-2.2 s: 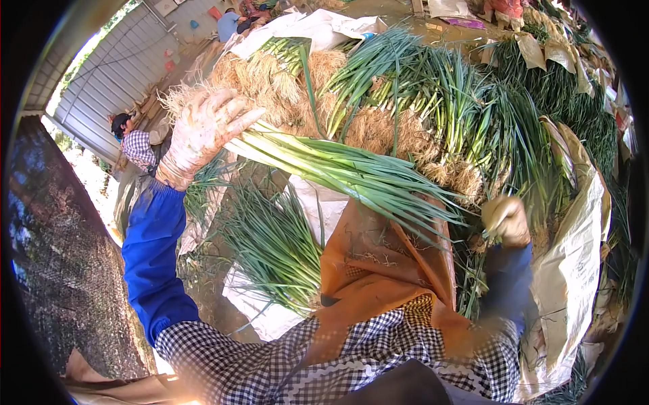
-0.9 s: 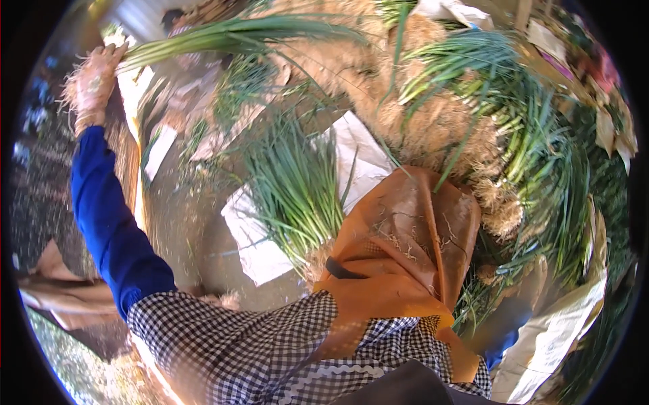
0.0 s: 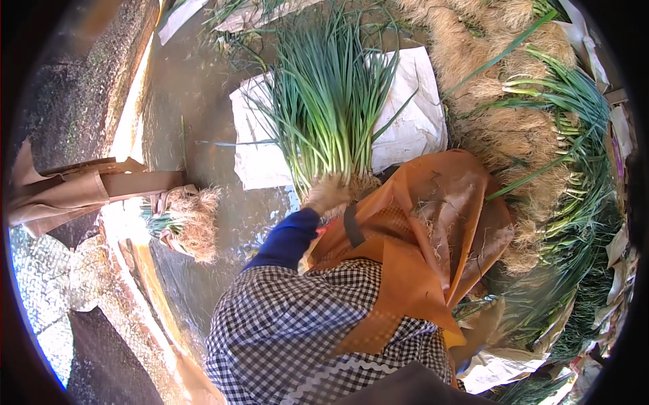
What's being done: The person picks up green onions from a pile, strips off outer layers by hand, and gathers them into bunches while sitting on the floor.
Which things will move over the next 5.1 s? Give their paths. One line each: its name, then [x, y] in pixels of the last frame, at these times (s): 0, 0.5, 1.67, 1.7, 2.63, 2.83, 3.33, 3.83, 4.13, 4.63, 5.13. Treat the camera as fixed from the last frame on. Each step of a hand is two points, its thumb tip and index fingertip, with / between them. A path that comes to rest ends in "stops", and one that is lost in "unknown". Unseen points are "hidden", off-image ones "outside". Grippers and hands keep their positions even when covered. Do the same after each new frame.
thick bunch of peeled green onions: [327, 127] [324, 123] [320, 117] [321, 118] [340, 105] [340, 105] hidden hidden hidden hidden hidden
bunch of green onions with roots: hidden hidden hidden hidden hidden hidden [569, 216] [571, 212] [560, 244] [529, 248] [518, 260]
left hand: [341, 187]/[335, 170] [346, 182]/[341, 170] [341, 157]/[326, 144] [346, 160]/[335, 143] [351, 164]/[353, 166] [354, 184]/[350, 181] [492, 175]/[500, 170] [520, 232]/[526, 229] [516, 268]/[507, 281] [474, 279]/[474, 280] [478, 278]/[478, 281]
right hand: [501, 298]/[498, 297] [498, 307]/[493, 309] [359, 191]/[362, 186] [358, 190]/[361, 184] [497, 273]/[493, 266] [449, 346]/[450, 343] [546, 226]/[542, 231] [544, 210]/[541, 218] [534, 269]/[535, 259] [498, 271]/[488, 278] [472, 331]/[463, 327]

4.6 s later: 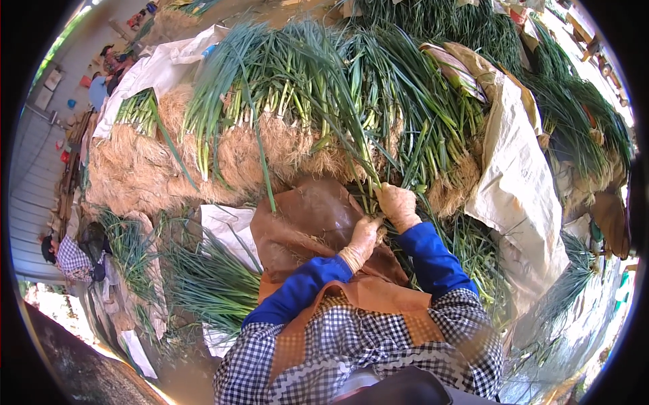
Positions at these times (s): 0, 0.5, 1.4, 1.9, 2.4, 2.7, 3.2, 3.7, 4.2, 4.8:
bunch of green onions with roots: [355, 147] [367, 159] [348, 129] [363, 157] [382, 166] [379, 164] [377, 163] [380, 159] [377, 159] [366, 138]
left hand: [380, 216]/[383, 214] [380, 210]/[385, 209] [372, 201]/[370, 200] [405, 226]/[402, 224] [395, 226]/[387, 223] [394, 226]/[391, 222] [385, 219]/[385, 219] [381, 220]/[385, 223] [380, 215]/[391, 217] [361, 195]/[366, 198]
right hand: [375, 187]/[386, 195] [440, 218]/[432, 230] [458, 184]/[464, 187] [412, 207]/[407, 212] [409, 238]/[415, 245] [413, 211]/[418, 214] [391, 218]/[395, 224] [384, 195]/[386, 206] [420, 248]/[430, 249] [455, 177]/[460, 170]

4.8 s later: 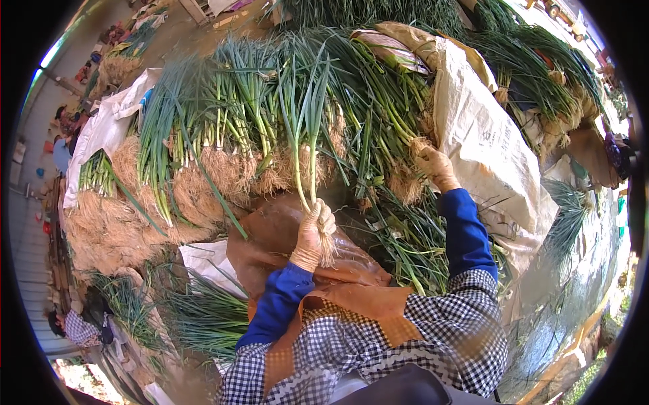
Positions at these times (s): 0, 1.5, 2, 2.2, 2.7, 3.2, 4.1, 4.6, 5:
bunch of green onions with roots: [304, 147] [353, 166] [366, 158] [351, 165] [355, 153] [358, 158] [352, 164] [350, 151] [355, 154]
left hand: [314, 204]/[320, 206] [365, 219]/[358, 214] [382, 223]/[370, 216] [358, 217]/[351, 209] [362, 215]/[352, 203] [367, 219]/[358, 208] [353, 213]/[352, 205] [351, 213]/[351, 204] [356, 213]/[360, 206]
right hand: [410, 158]/[414, 149] [383, 240]/[384, 238] [374, 180]/[382, 188] [404, 251]/[406, 262] [371, 181]/[380, 184] [371, 177]/[377, 186] [402, 255]/[409, 267] [360, 159]/[367, 160] [361, 169]/[363, 178]

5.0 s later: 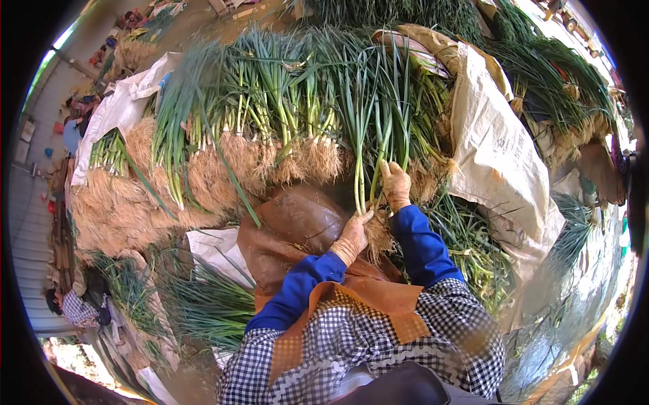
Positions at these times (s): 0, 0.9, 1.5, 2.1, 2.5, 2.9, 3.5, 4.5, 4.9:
bunch of green onions with roots: [373, 150] [369, 156] [369, 154] [369, 153] [360, 152] [366, 156] [360, 155] [356, 155] [357, 148]
left hand: [370, 209]/[375, 202] [363, 217]/[364, 206] [373, 217]/[375, 207] [369, 219]/[377, 218] [351, 209]/[362, 210] [365, 211]/[371, 212] [359, 211]/[364, 207] [358, 210]/[364, 203] [358, 219]/[366, 206]
right hand: [378, 165]/[380, 174] [361, 194]/[368, 205] [390, 182]/[389, 188] [393, 162]/[383, 171] [405, 225]/[406, 238] [382, 202]/[383, 195] [382, 190]/[380, 194] [424, 274]/[429, 270] [385, 189]/[387, 188]

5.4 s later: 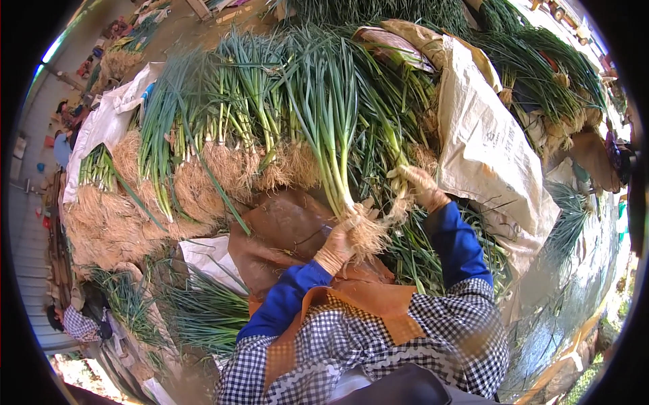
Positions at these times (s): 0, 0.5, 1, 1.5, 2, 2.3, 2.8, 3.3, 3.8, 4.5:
bunch of green onions with roots: [333, 152] [354, 157] [351, 154] [354, 156] [302, 136] [318, 134] [346, 162] [346, 163] [350, 164] [328, 158]
left hand: [355, 219]/[361, 207] [372, 222]/[376, 215] [366, 220]/[368, 213] [364, 219]/[370, 208] [308, 212]/[321, 196] [334, 213]/[339, 197] [365, 229]/[371, 221] [367, 231]/[374, 220] [370, 232]/[375, 225] [324, 219]/[338, 203]
right hand: [404, 167]/[392, 177] [441, 238]/[447, 240] [378, 187]/[384, 190] [387, 201]/[390, 182] [430, 264]/[426, 265] [416, 149]/[418, 144] [394, 241]/[390, 230] [400, 207]/[409, 205] [368, 159]/[360, 172] [388, 229]/[392, 234]

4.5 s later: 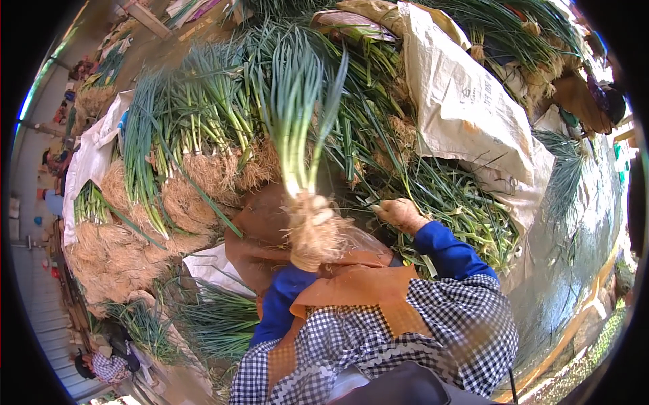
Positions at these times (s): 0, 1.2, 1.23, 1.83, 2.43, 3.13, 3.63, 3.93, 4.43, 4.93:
bunch of green onions with roots: [296, 147] [298, 146] [300, 148] [321, 154] [323, 151] [192, 186] [231, 153] [156, 181] [271, 182] [270, 179]
small clump of green onions: hidden hidden hidden hidden hidden [365, 118] [373, 103] [393, 88] [346, 132] [340, 139]
left hand: [304, 208]/[316, 189] [329, 203]/[337, 182] [335, 204]/[343, 184] [354, 217]/[365, 211] [343, 216]/[356, 207] [209, 275]/[227, 275] [270, 221]/[274, 195] [218, 211]/[221, 174] [365, 212]/[367, 203] [353, 208]/[353, 197]
right hand: [377, 205]/[383, 210] [397, 158]/[400, 160] [394, 165]/[395, 168] [370, 163]/[358, 170] [360, 191]/[356, 189] [411, 154]/[411, 154] [397, 136]/[399, 130] [431, 131]/[423, 128] [358, 171]/[362, 176] [421, 199]/[428, 200]

